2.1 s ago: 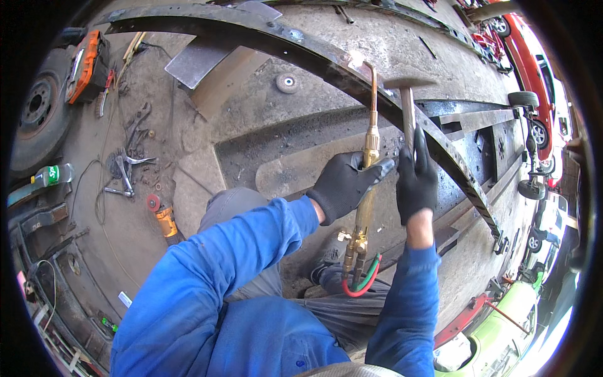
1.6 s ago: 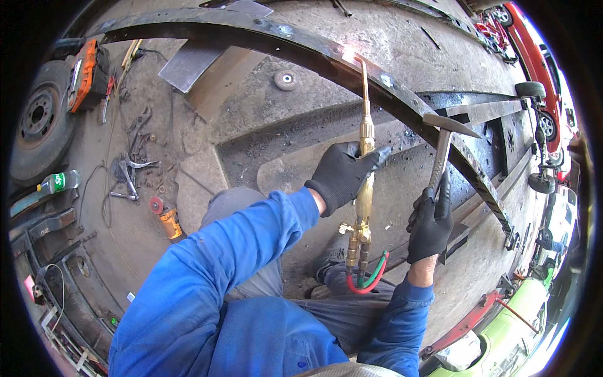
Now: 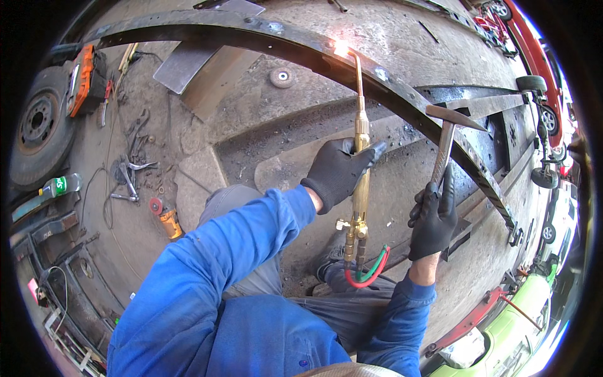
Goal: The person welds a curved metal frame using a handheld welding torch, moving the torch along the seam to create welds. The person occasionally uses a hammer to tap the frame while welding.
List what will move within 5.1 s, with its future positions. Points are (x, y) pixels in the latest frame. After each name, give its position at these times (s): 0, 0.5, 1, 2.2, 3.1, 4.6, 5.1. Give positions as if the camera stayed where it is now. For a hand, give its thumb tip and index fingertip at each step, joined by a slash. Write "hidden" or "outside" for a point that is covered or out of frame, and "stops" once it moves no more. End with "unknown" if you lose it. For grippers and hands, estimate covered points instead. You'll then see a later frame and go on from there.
brass welding torch: (362, 151) (361, 149) (360, 148) (362, 151) (380, 145) (323, 108) (324, 108)
metal-handled hammer: (444, 148) (438, 146) (435, 145) (428, 144) (428, 166) (377, 61) (388, 44)
left hand: (382, 151)/(365, 168) (380, 150)/(363, 166) (380, 151)/(363, 168) (382, 152)/(365, 169) (373, 212)/(368, 193) (355, 135)/(352, 149) (357, 138)/(351, 148)
right hand: (430, 187)/(449, 167) (425, 186)/(443, 166) (423, 185)/(441, 164) (417, 179)/(421, 164) (392, 196)/(395, 191) (385, 87)/(391, 62) (388, 79)/(394, 53)

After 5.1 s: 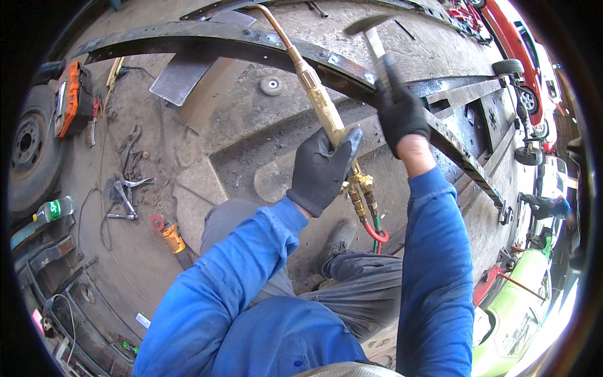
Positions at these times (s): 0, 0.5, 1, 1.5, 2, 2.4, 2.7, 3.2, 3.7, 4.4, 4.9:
brass welding torch: (326, 113) (319, 112) (309, 112) (322, 123) (326, 165) (320, 211) (361, 281) (515, 279) (566, 213) hidden hidden
metal-handled hammer: (378, 52) (386, 65) (334, 150) (324, 169) (332, 169) (343, 173) stops
yellow-green lighter: hidden hidden hidden hidden hidden hidden hidden hidden (531, 292) (510, 180) hidden
left hand: (358, 138)/(352, 147) (350, 134)/(349, 146) (337, 130)/(337, 144) (343, 141)/(338, 151) (346, 175)/(338, 186) (355, 220)/(350, 234) (402, 280)/(392, 290) (534, 283)/(500, 302) (570, 228)/(531, 255) (536, 136)/(502, 91) unknown
right hand: (378, 83)/(381, 58) (376, 101)/(388, 76) (343, 168)/(345, 160) (336, 179)/(333, 172) (347, 169)/(353, 157) (388, 255)/(377, 237) (421, 326)/(418, 287) (519, 318)/(513, 303) (536, 324)/(542, 298) unknown

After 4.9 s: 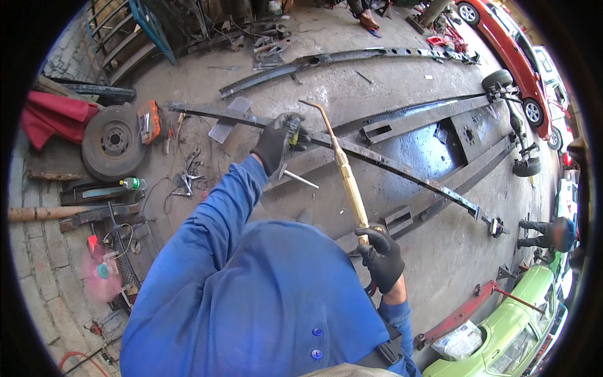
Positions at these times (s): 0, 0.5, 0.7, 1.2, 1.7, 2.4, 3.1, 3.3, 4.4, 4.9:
brass welding torch: (349, 184) (343, 193) (338, 194) (332, 186) (331, 169) (341, 177) (361, 183) (365, 184) (350, 175) (345, 180)
yellow-green lighter: (294, 135) (282, 136) (271, 135) (266, 141) (314, 173) (323, 173) (345, 202) (348, 207) (332, 200) (325, 206)
left hand: (296, 120)/(302, 120) (276, 116)/(287, 127) (269, 117)/(277, 129) (260, 125)/(271, 137) (326, 173)/(323, 181) (341, 178)/(335, 185) (354, 219)/(360, 206) (357, 224)/(366, 208) (342, 211)/(348, 200) (335, 218)/(343, 204)
right hand: (359, 247)/(357, 235) (358, 250)/(355, 238) (356, 248)/(353, 235) (354, 234)/(349, 226) (346, 217)/(341, 208) (355, 210)/(350, 213) (370, 216)/(365, 217) (372, 213)/(367, 215) (349, 209)/(354, 200) (342, 213)/(352, 203)

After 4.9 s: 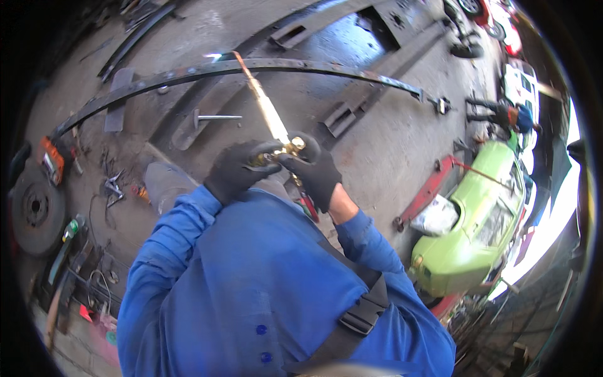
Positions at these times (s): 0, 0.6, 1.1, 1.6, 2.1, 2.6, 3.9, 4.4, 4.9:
brass welding torch: (271, 118) (247, 112) (225, 98) (204, 99) (204, 100) (203, 101) (200, 107) (183, 111) (173, 113)
yellow-green lighter: (259, 160) (253, 154) (219, 139) (203, 141) (194, 124) (198, 113) (193, 111) hidden hidden
left hand: (277, 170)/(280, 148) (262, 160)/(261, 139) (232, 140)/(230, 125) (212, 134)/(215, 126) (198, 118)/(206, 114) (201, 105)/(211, 106) (194, 104)/(206, 103) (174, 105)/(188, 102) (164, 106)/(178, 103)
right hand: (282, 160)/(290, 140) (264, 148)/(268, 128) (239, 132)/(245, 114) (213, 129)/(219, 112) (212, 131)/(219, 113) (214, 134)/(220, 115) (211, 137)/(216, 124) (199, 142)/(201, 128) (189, 142)/(191, 126)

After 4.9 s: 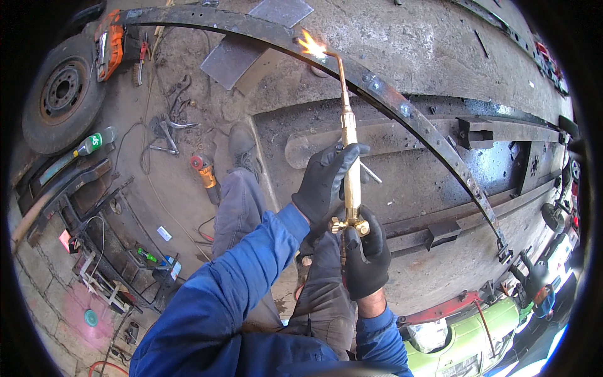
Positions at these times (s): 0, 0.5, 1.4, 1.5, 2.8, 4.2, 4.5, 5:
brass welding torch: (351, 165) (348, 164) (329, 168) (328, 167) (332, 157) stops
metal-handled hammer: (363, 167) (363, 167) (352, 157) (353, 157) hidden (325, 150) stops
left hand: (352, 147)/(366, 151) (351, 146)/(364, 154) (332, 160)/(344, 170) (331, 162)/(343, 172) (335, 148)/(347, 156) (336, 156)/(345, 162) stops
right hand: (346, 235)/(361, 210) (342, 234)/(358, 209) (347, 179)/(354, 163) (346, 178)/(352, 163) (360, 191)/(361, 174) (345, 161)/(348, 157) stops

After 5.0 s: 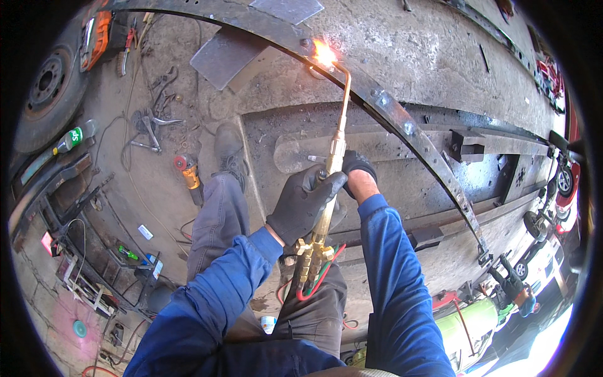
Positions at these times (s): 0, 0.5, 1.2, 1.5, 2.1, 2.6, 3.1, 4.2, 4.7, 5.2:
brass welding torch: (333, 174) (332, 174) (338, 189) (337, 183) (344, 180) (341, 176) (339, 174) (341, 177) (341, 177) (356, 200)
metal-handled hammer: (319, 159) (320, 159) (354, 148) (355, 155) stops
yellow-green lighter: hidden hidden (326, 191) (327, 184) (336, 177) (333, 174) (331, 174) (332, 174) (333, 175) (305, 162)
left hand: (340, 179)/(343, 181) (340, 179)/(344, 180) (346, 197)/(347, 195) (346, 188)/(345, 193) (357, 183)/(348, 190) (355, 178)/(347, 185) (353, 178)/(342, 187) (354, 178)/(344, 188) (354, 177)/(344, 188) (305, 138)/(319, 147)
right hand: (340, 168)/(342, 162) (338, 168)/(342, 163) (328, 195)/(329, 189) (321, 208)/(321, 198) (337, 255)/(344, 239) (338, 249)/(342, 238) (332, 250)/(338, 237) (329, 251)/(339, 240) (327, 251)/(339, 242) (365, 272)/(366, 259)

